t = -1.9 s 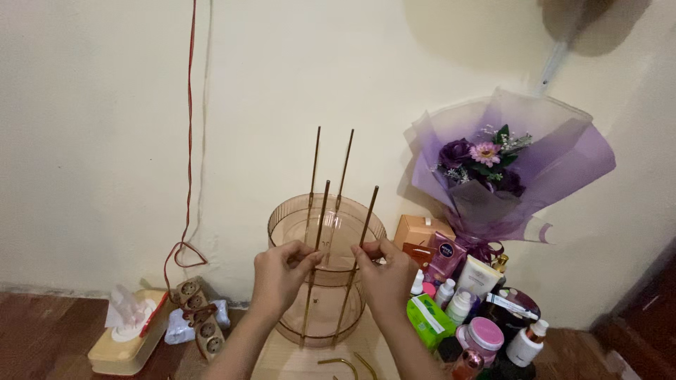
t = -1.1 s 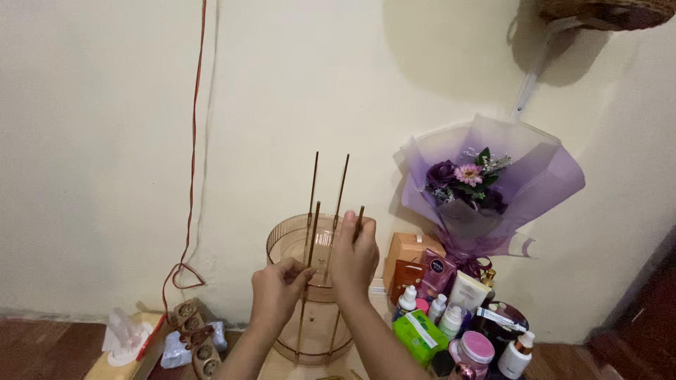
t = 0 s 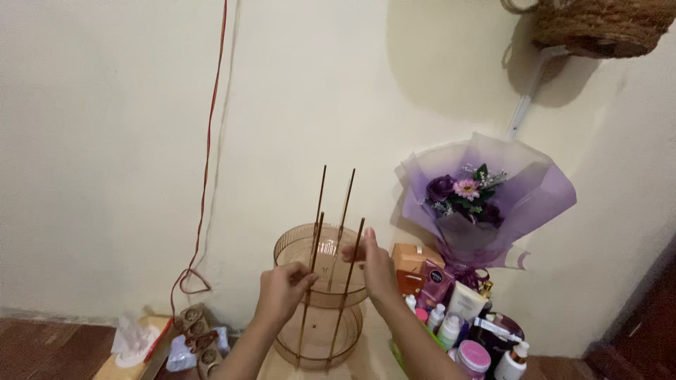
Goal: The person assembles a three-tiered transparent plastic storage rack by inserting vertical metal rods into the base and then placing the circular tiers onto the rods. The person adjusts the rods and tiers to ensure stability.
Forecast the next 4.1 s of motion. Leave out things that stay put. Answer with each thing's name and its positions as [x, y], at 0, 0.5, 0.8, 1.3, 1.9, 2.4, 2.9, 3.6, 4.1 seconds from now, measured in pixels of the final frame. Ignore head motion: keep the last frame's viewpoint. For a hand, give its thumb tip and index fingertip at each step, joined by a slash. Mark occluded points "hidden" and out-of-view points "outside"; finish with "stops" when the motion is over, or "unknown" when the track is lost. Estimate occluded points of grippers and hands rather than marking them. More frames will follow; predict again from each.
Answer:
left hand: [315, 276]/[310, 276] [315, 279]/[311, 278] [300, 275]/[296, 268] [296, 276]/[272, 241] [331, 270]/[316, 225] [304, 245]/[292, 200] [298, 245]/[289, 199] [320, 316]/[321, 276] [302, 330]/[297, 278]
right hand: [372, 231]/[346, 253] [361, 310]/[355, 281] [351, 318]/[348, 302] [374, 290]/[392, 256] [377, 275]/[392, 233] [389, 245]/[407, 200] [377, 243]/[386, 202] [392, 287]/[402, 236] [405, 327]/[420, 272]

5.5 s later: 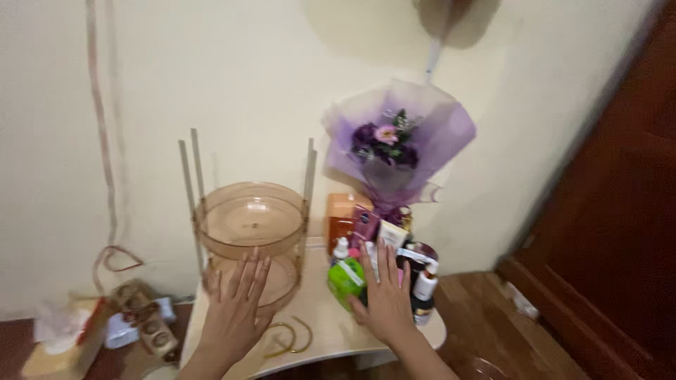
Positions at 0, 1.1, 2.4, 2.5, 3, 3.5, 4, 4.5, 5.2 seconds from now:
tiered transparent plastic rack with metal rods: [254, 239] [254, 239] [254, 239] [254, 239] [254, 239] [254, 239] [254, 239] [254, 239] [240, 196]
round transparent plastic tray: [483, 372] [483, 372] [525, 318] [524, 301] [460, 218] [347, 132] [300, 93] [256, 82] [291, 52]
left hand: [276, 310]/[267, 255] [453, 319]/[448, 270] [456, 345]/[482, 312] [444, 325]/[467, 304] [339, 224]/[347, 216] [270, 188]/[272, 167] [236, 159]/[235, 138] [200, 155]/[195, 129] [237, 132]/[209, 79]
right hand: [349, 299]/[364, 243] [465, 346]/[482, 315] [508, 376]/[513, 379] [504, 350]/[492, 347] [422, 268]/[425, 265] [333, 214]/[324, 160] [308, 170]/[306, 143] [305, 146]/[302, 111] [316, 127]/[324, 86]

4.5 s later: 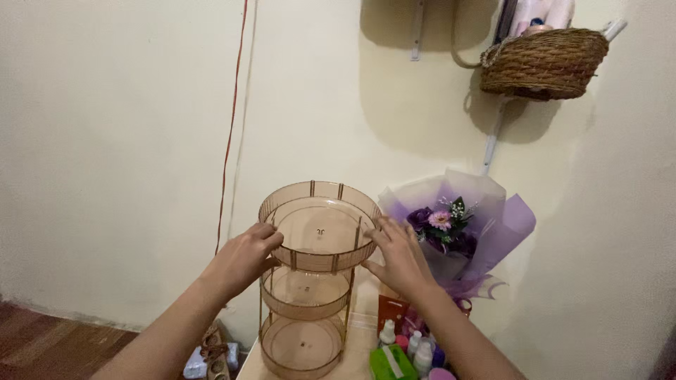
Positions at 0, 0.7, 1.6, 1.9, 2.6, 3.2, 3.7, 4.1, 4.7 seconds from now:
round transparent plastic tray: [320, 226] [347, 208] [336, 207] [317, 209] [321, 210] [311, 209] stops
left hand: [276, 266]/[277, 245] [308, 249]/[294, 210] [302, 301]/[299, 271] [302, 264]/[302, 262] [299, 237]/[287, 202] [296, 233]/[276, 214] [295, 231]/[277, 213] stops
right hand: [365, 265]/[367, 233] [379, 247]/[390, 212] [367, 240]/[375, 207] [351, 244]/[356, 215] [349, 240]/[354, 210] [342, 235]/[346, 205] stops

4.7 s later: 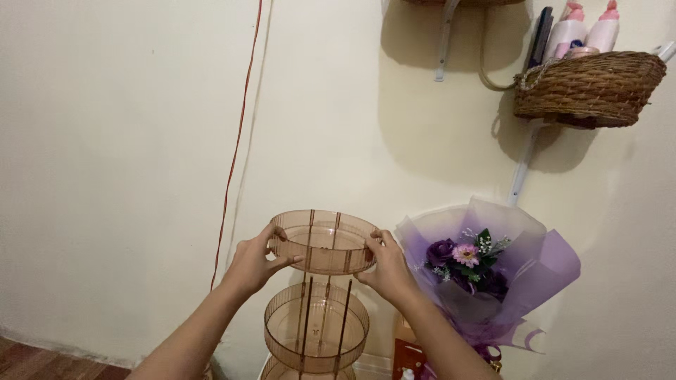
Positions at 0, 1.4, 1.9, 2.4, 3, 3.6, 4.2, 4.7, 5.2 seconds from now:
round transparent plastic tray: [325, 243] [321, 242] [322, 243] [324, 239] [325, 243] [322, 240] [322, 241] [297, 214] [227, 228]
left hand: [302, 262]/[284, 243] [305, 259]/[277, 232] [302, 263]/[285, 242] [303, 259]/[280, 228] [307, 269]/[296, 249] [310, 265]/[300, 248] [311, 267]/[300, 248] [289, 253]/[286, 230] [237, 259]/[225, 239]
right hand: [358, 276]/[365, 239] [353, 278]/[360, 242] [358, 279]/[363, 246] [361, 276]/[366, 244] [363, 279]/[367, 241] [361, 272]/[367, 234] [360, 273]/[369, 235] [345, 247]/[370, 212] [365, 280]/[373, 267]

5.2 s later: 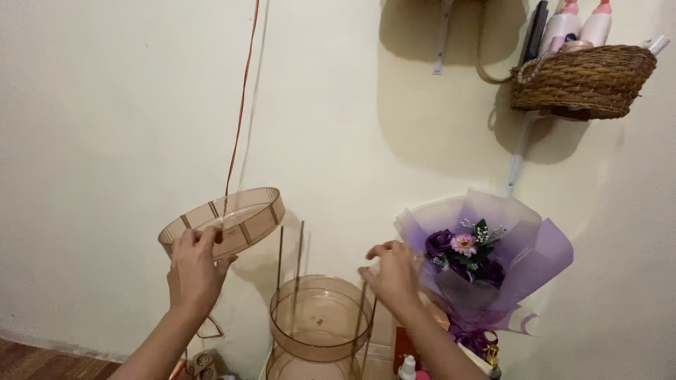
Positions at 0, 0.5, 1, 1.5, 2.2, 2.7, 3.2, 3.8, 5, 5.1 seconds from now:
round transparent plastic tray: [222, 226] [226, 236] [250, 252] [249, 260] [248, 262] [247, 259] [244, 259] [248, 247] [377, 213] [376, 213]
left hand: [234, 258]/[219, 237] [240, 269]/[225, 249] [260, 287]/[246, 264] [259, 291]/[244, 267] [258, 293]/[243, 268] [257, 290]/[241, 266] [255, 291]/[239, 267] [259, 280]/[243, 257] [343, 319]/[349, 286] [331, 320]/[341, 286]
right hand: [363, 272]/[372, 259] [333, 307]/[335, 286] [357, 303]/[362, 290] [319, 304]/[316, 304] [311, 305]/[319, 305] [312, 304]/[317, 305] [307, 305]/[318, 299] [328, 279]/[331, 276] [400, 255]/[410, 222] [401, 254]/[407, 215]

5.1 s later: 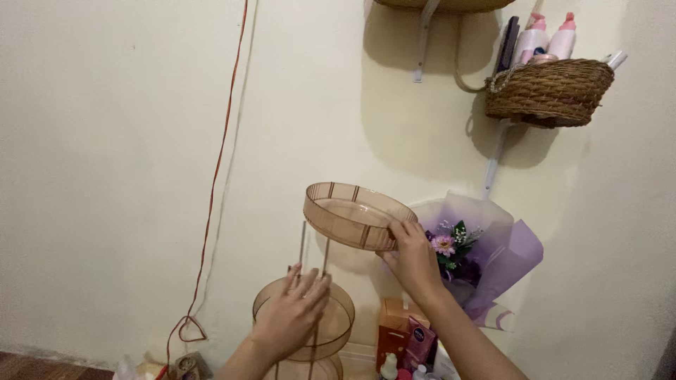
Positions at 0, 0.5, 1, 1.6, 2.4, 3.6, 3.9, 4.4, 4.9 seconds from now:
round transparent plastic tray: [360, 216] [337, 218] [325, 216] [353, 211] [338, 222] [319, 237] stops
left hand: [318, 313]/[328, 282] [317, 260]/[302, 211] [310, 250]/[283, 241] [331, 289]/[318, 263] [301, 248]/[279, 221] [301, 244]/[279, 243] stops
right hand: [382, 254]/[388, 219] [361, 252]/[367, 230] [341, 246]/[357, 227] [362, 233]/[381, 237] [343, 239]/[360, 242] [337, 247]/[340, 258] stops

